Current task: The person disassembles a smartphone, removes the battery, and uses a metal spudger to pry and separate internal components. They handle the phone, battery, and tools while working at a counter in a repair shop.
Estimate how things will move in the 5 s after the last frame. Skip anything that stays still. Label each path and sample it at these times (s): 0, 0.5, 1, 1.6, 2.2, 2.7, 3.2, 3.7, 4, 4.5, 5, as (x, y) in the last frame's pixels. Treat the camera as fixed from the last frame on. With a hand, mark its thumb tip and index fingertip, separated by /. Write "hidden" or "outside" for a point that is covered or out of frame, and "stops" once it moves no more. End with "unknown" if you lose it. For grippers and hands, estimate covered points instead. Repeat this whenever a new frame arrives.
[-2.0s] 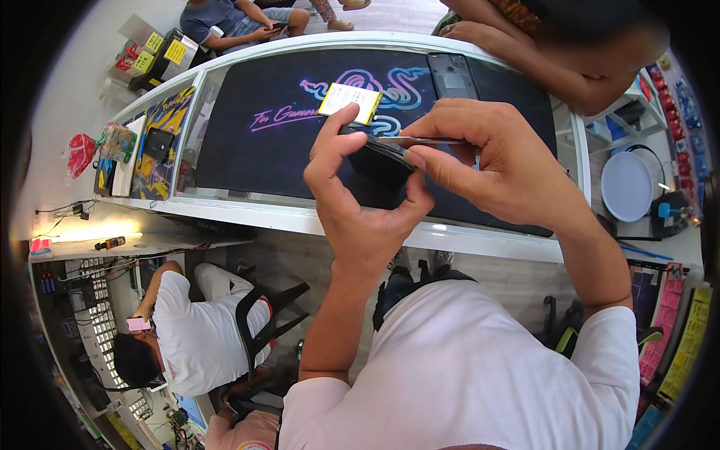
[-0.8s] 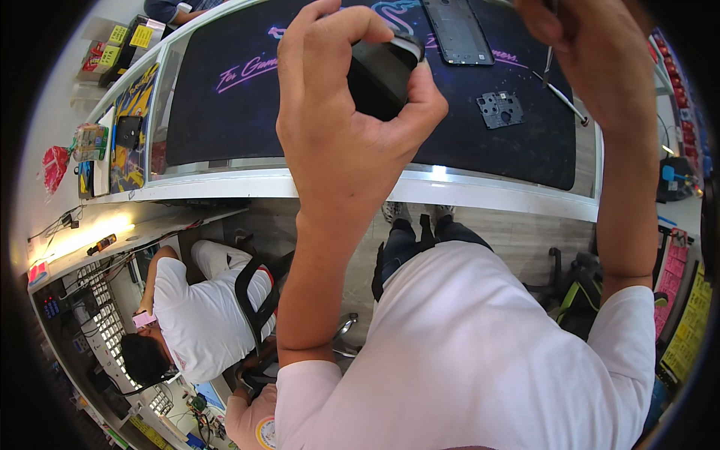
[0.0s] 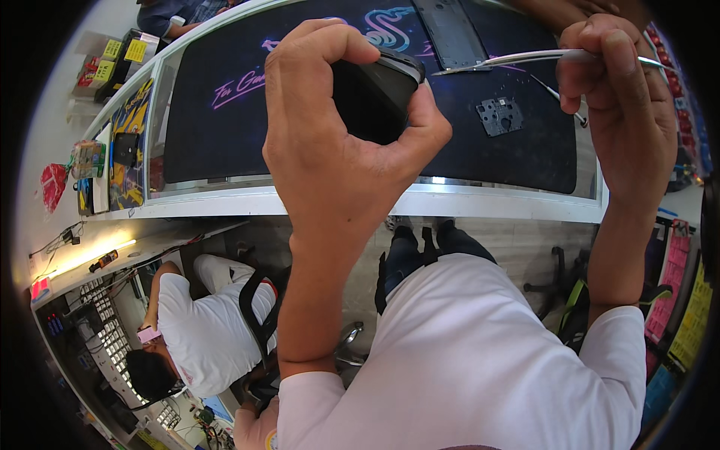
black opened smartphone: (376, 94) (378, 88) (367, 83) (372, 98) (391, 100) (379, 97) (385, 78) (414, 81) (402, 94) (393, 98) (375, 108)
metal spudger: (560, 54) (541, 23) (570, 55) (545, 105) (532, 195) (603, 132) (560, 112) (540, 134) (534, 34) outside outside
left hand: (405, 92)/(360, 45) (404, 94)/(353, 49) (410, 96)/(328, 23) (446, 111)/(327, 38) (450, 115)/(362, 47) (429, 108)/(340, 40) (435, 93)/(353, 28) (451, 91)/(382, 33) (444, 108)/(373, 49) (438, 104)/(365, 49) (420, 110)/(340, 63)
right hand: (628, 53)/(576, 30) (619, 33)/outside (583, 58)/(546, 20) (521, 129)/(504, 81) (498, 185)/(481, 133) (492, 131)/(467, 66) (499, 121)/(471, 67) (515, 133)/(495, 85) (502, 72)/(486, 10) outside (483, 45)/(482, 30)

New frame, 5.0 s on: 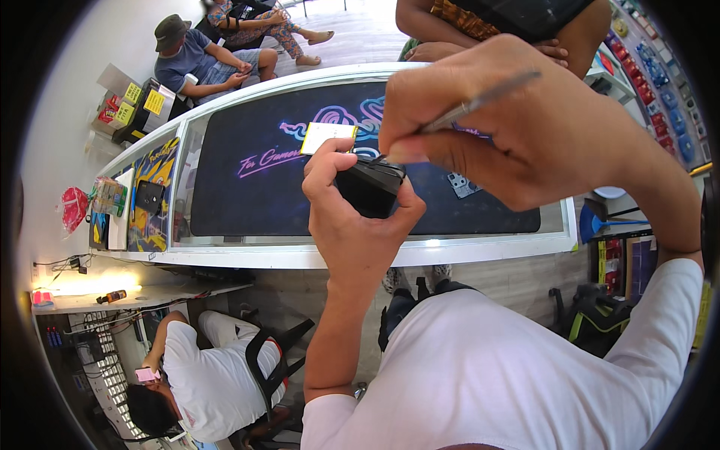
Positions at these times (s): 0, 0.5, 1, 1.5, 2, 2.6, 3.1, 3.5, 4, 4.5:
black opened smartphone: (370, 186) (376, 176) (384, 163) (390, 158) (379, 165) (365, 183) (365, 180) (365, 185) (364, 188) (372, 182)
metal spudger: (450, 116) (445, 208) (461, 190) (443, 102) (346, 87) (430, 120) (490, 152) (486, 144) (457, 143) (476, 164)
left hand: (401, 184)/(348, 157) (415, 176)/(362, 142) (404, 167)/(363, 134) (408, 166)/(369, 134) (398, 171)/(357, 138) (390, 183)/(353, 142) (391, 180)/(344, 144) (393, 187)/(345, 152) (400, 187)/(344, 156) (396, 184)/(356, 154)
right hand: (415, 159)/(419, 147) (447, 208)/(417, 184) (449, 182)/(405, 173) (428, 177)/(397, 144) (397, 132)/(388, 110) (430, 81)/(424, 98) (486, 107)/(456, 163) (521, 92)/(464, 130) (436, 157)/(429, 142) (443, 169)/(434, 144)

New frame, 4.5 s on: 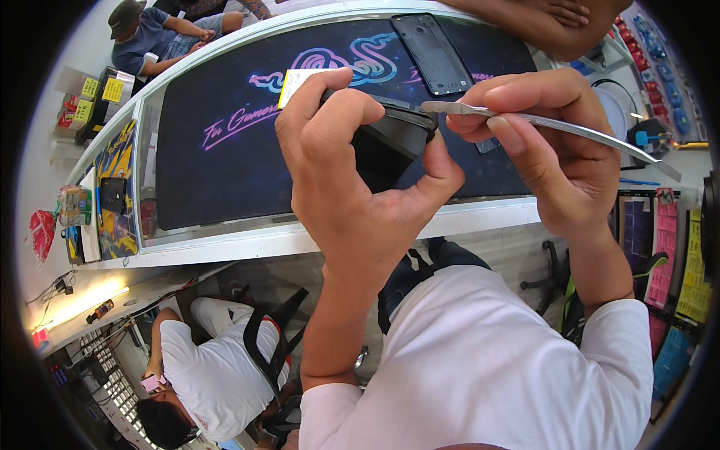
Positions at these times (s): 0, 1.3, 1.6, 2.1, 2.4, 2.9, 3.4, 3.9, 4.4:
black opened smartphone: (389, 139) (374, 113) (376, 109) (379, 111) (380, 111) (376, 109) (366, 119) (373, 137) (371, 149)
metal spudger: (551, 123) (468, 127) (462, 125) (464, 138) (459, 140) (459, 133) (458, 124) (469, 132) (461, 130)
left hand: (417, 140)/(370, 98) (402, 99)/(367, 71) (405, 98)/(372, 71) (412, 99)/(375, 75) (413, 104)/(391, 80) (409, 101)/(370, 78) (402, 105)/(357, 81) (398, 122)/(375, 97) (398, 137)/(373, 109)
right hand: (504, 124)/(488, 88) (472, 143)/(428, 90) (480, 142)/(434, 86) (482, 157)/(431, 87) (481, 161)/(430, 87) (483, 150)/(421, 78) (470, 139)/(413, 97) (469, 151)/(423, 121) (470, 148)/(442, 126)

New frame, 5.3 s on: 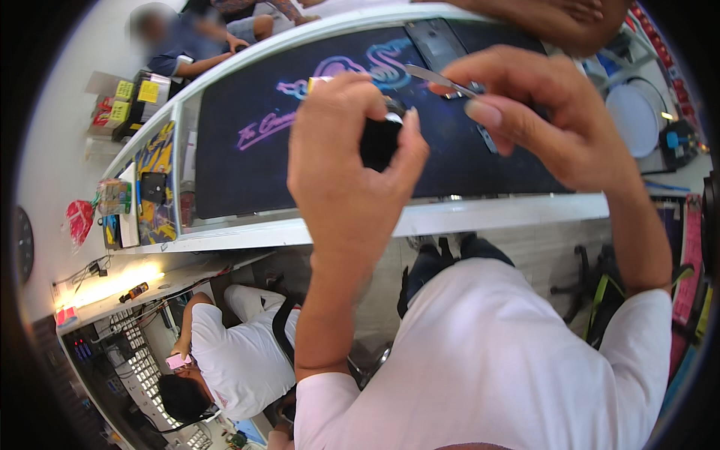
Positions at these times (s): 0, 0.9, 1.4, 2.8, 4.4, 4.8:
metal spudger: (472, 94) (527, 72) (523, 144) (511, 79) (413, 58) (390, 22)
left hand: (408, 126)/(384, 114) (410, 114)/(382, 104) (411, 105)/(372, 92) (419, 115)/(336, 82) stops
right hand: (480, 110)/(452, 97) (558, 50)/(492, 76) (532, 146)/(485, 104) (560, 68)/(491, 56) (394, 102)/(377, 87) (382, 86)/(412, 62)

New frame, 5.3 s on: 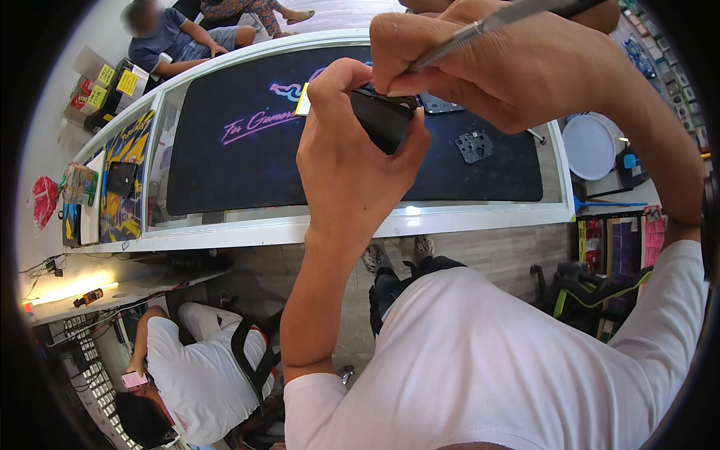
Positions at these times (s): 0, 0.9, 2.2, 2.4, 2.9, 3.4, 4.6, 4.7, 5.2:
black opened smartphone: (382, 119) (371, 132) (393, 122) (391, 123) (386, 131) (385, 131) (370, 142) (366, 142) (363, 129)
metal spudger: (461, 39) (422, 35) (404, 23) (401, 17) (400, 41) (391, 11) (440, 37) (454, 38) (424, 41)
left hand: (418, 115)/(363, 71) (412, 126)/(351, 82) (427, 124)/(372, 63) (429, 125)/(373, 62) (417, 126)/(359, 70) (422, 131)/(362, 72) (402, 138)/(362, 111) (402, 139)/(364, 110) (393, 131)/(357, 98)
right hand: (420, 101)/(399, 74) (396, 48)/(381, 50) (411, 68)/(419, 53) (409, 55)/(406, 51) (419, 82)/(420, 78) (398, 49)/(405, 61) (409, 53)/(396, 81) (407, 74)/(397, 85) (404, 86)/(409, 88)

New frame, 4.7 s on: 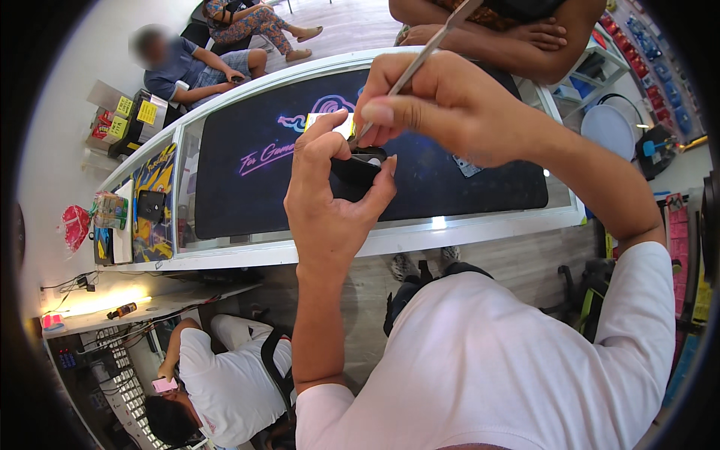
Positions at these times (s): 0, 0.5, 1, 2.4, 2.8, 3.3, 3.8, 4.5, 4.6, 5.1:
black opened smartphone: (356, 173) (352, 161) (357, 168) (343, 196) (350, 185) (354, 179) (361, 166) (355, 147) (352, 146) (363, 164)
metal spudger: (413, 70) (391, 74) (442, 196) (440, 246) (496, 193) (446, 126) (407, 107) (291, 51) (293, 51) (305, 62)
left hand: (391, 166)/(349, 146) (382, 159)/(342, 135) (376, 173)/(334, 150) (356, 222)/(262, 174) (369, 200)/(279, 159) (390, 182)/(317, 134) (399, 175)/(327, 124) (384, 164)/(323, 114) (382, 165)/(322, 116) (378, 196)/(327, 130)
right hand: (368, 118)/(369, 124) (374, 125)/(386, 120) (409, 197)/(398, 185) (419, 252)/(400, 234) (486, 200)/(463, 196) (396, 156)/(380, 147) (369, 146)/(350, 134) (278, 82)/(302, 93) (277, 78)/(300, 92) (292, 103)/(307, 112)

